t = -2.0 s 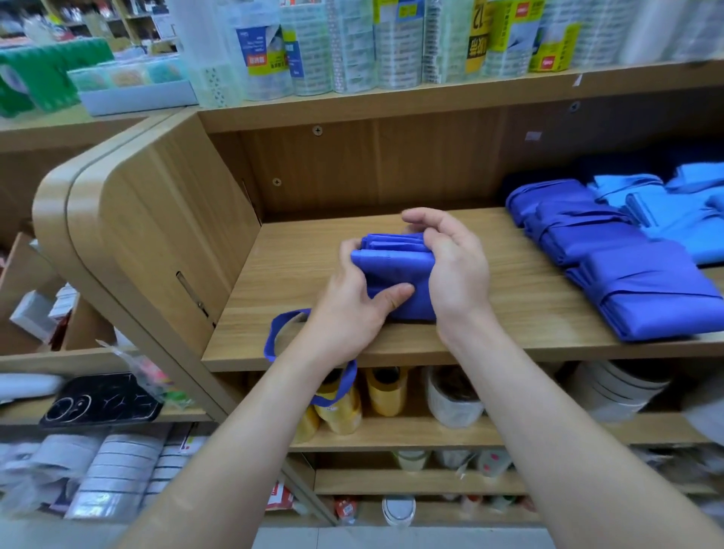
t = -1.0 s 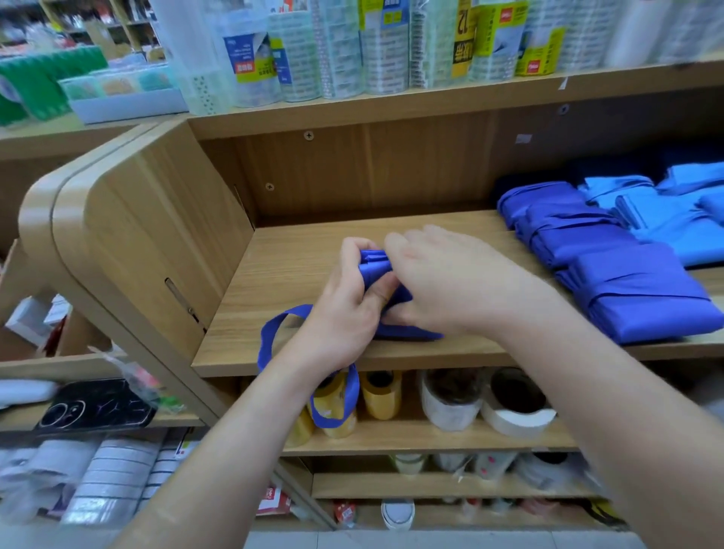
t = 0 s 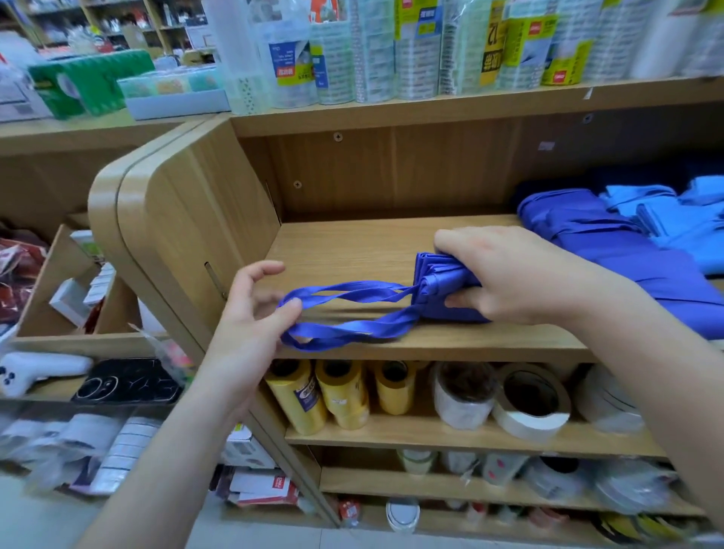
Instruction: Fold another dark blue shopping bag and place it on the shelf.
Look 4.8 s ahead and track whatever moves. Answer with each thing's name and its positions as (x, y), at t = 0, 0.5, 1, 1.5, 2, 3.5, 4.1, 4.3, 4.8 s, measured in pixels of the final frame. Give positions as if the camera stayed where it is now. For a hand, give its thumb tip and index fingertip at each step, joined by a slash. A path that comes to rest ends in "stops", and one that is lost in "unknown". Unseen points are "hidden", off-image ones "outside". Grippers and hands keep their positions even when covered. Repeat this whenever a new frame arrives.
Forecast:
dark blue shopping bag: (446, 290) (446, 286) (436, 282) (416, 286) (435, 291) (456, 305) (428, 278) (411, 263) (411, 266)
left hand: (295, 299)/(287, 267) (321, 373)/(316, 344) (340, 284)/(382, 234) (317, 232)/(355, 207) (285, 267)/(308, 153) (370, 319)/(377, 266) (332, 169)/(373, 180) (363, 160)/(407, 165) (375, 232)/(371, 241)
right hand: (441, 299)/(458, 273) (437, 287)/(443, 271) (437, 288)/(382, 229) (391, 284)/(404, 287) (388, 275)/(395, 282) (414, 294)/(398, 272) (426, 290)/(397, 202) (417, 281)/(362, 197) (427, 273)/(410, 246)

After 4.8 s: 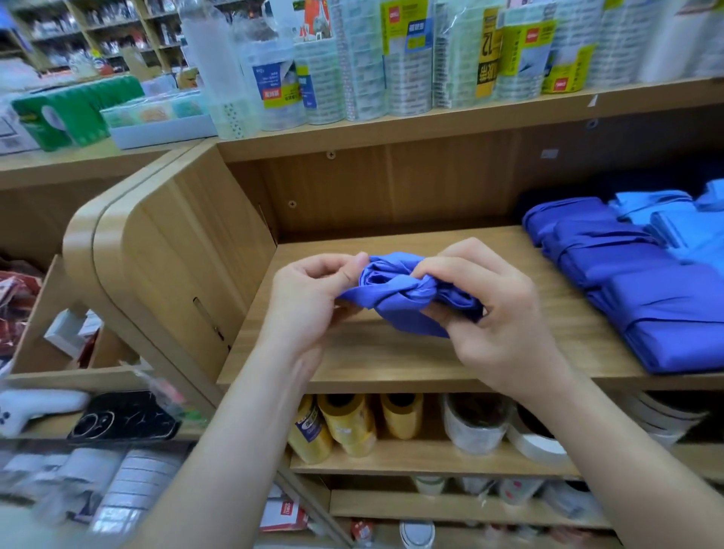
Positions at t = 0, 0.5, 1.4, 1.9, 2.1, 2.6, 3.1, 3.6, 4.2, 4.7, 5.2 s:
dark blue shopping bag: (412, 294) (415, 317) (439, 304) (425, 286) (439, 277) (430, 252) (422, 268) (426, 303) (464, 291) (484, 241) (487, 228)
left hand: (371, 259)/(368, 268) (381, 310)/(411, 293) (435, 342)/(427, 280) (399, 292)/(389, 268) (405, 285)/(394, 272) (413, 304)/(425, 292) (415, 291)/(394, 257) (452, 341)/(417, 269) (461, 273)/(456, 256) (455, 212)/(463, 209) (488, 210)/(462, 191)
right hand: (429, 300)/(409, 274) (413, 305)/(410, 263) (439, 285)/(449, 243) (404, 291)/(431, 256) (422, 272)/(457, 251) (426, 260)/(457, 229) (442, 245)/(450, 230) (459, 247)/(446, 266) (475, 283)/(454, 249) (596, 235)/(586, 176) (595, 255)/(587, 218)

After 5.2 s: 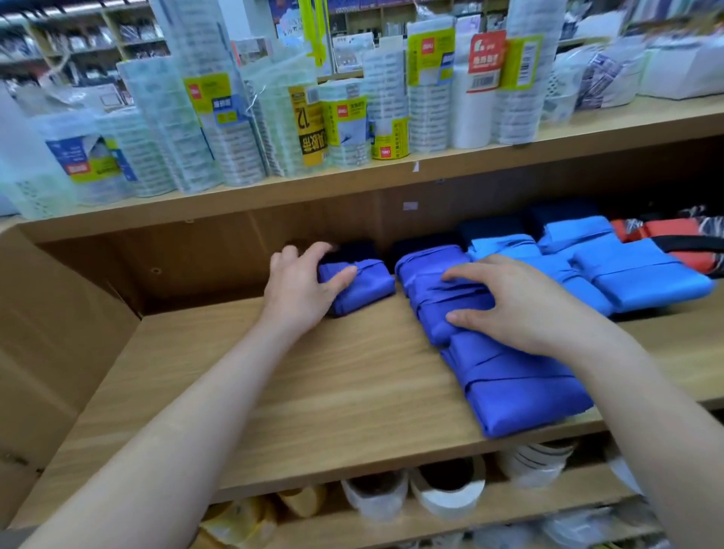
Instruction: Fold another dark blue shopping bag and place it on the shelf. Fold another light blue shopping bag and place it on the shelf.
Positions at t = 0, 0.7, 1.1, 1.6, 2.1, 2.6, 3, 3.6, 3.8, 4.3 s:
dark blue shopping bag: (356, 284) (371, 287) stops
left hand: (352, 268)/(331, 248) (438, 338)/(427, 309) (480, 424)/(452, 347) (587, 503)/(616, 498) outside outside outside outside outside outside
right hand: (442, 312)/(437, 273) (535, 305)/(534, 282) (520, 394)/(536, 349) outside unknown

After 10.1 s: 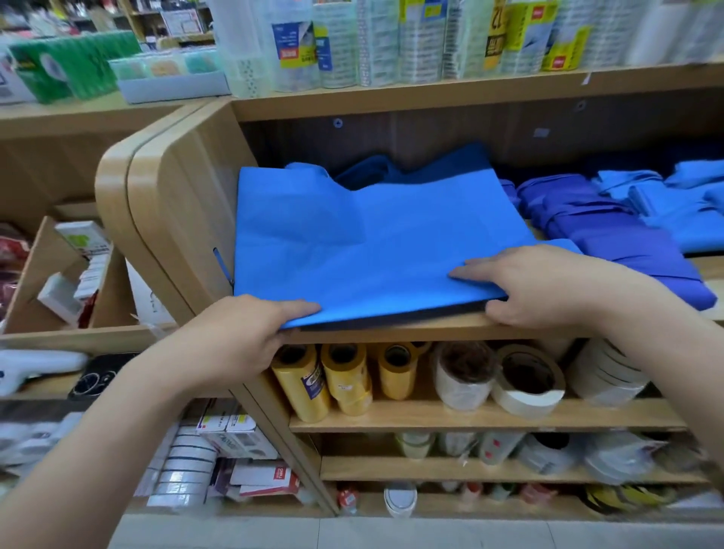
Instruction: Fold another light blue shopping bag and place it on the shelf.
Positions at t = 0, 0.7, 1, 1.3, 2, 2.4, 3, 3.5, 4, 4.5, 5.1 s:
light blue shopping bag: (379, 243) (393, 251) (387, 246) (383, 252) (393, 288) (386, 345) (418, 337) (411, 287) (428, 320) (402, 243) (396, 249)
left hand: (296, 322)/(326, 292) (264, 297)/(269, 274) (348, 342)/(347, 275) (325, 312)/(345, 296) (349, 321)/(369, 277) (384, 323)/(370, 311) (410, 308)/(404, 292) (390, 278)/(376, 227) (394, 355)/(414, 296) (384, 271)/(358, 241) (402, 274)/(410, 251)
right hand: (484, 300)/(441, 269) (482, 257)/(493, 209) (491, 260)/(453, 231) (481, 286)/(434, 269) (463, 253)/(446, 248) (451, 266)/(422, 235) (431, 256)/(436, 192) (411, 272)/(415, 241) (415, 274)/(417, 275) (414, 274)/(424, 256) (399, 269)/(403, 238)

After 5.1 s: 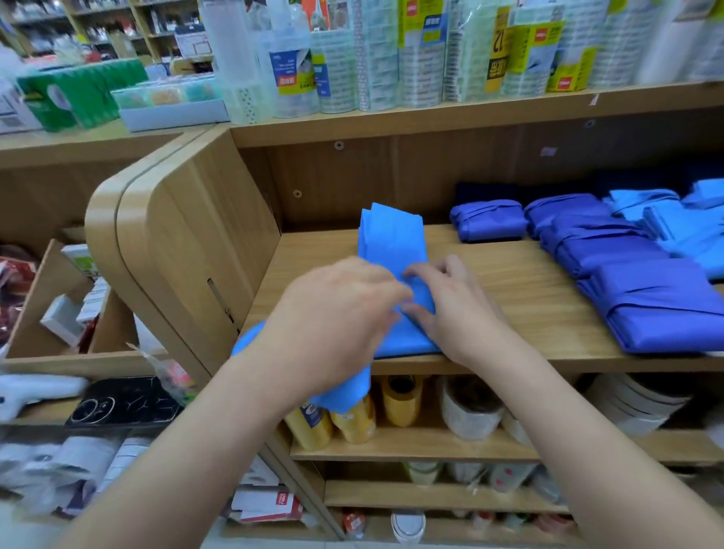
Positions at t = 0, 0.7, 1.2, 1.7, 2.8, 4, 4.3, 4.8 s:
light blue shopping bag: (396, 277) (402, 319) (404, 294) (404, 303) (466, 296) (488, 311) (466, 306) (479, 339)
left hand: (401, 307)/(409, 283) (369, 377)/(404, 332) (384, 297)/(373, 309) (416, 322)/(400, 289) (301, 305)/(300, 289) (326, 288)/(387, 255) (342, 198)/(390, 183) (328, 178)/(388, 182)
right hand: (400, 297)/(404, 263) (380, 286)/(395, 233) (416, 248)/(402, 253) (434, 257)/(427, 265) (459, 311)/(492, 278) (466, 296)/(471, 274) (453, 315)/(404, 241) (427, 287)/(425, 299)

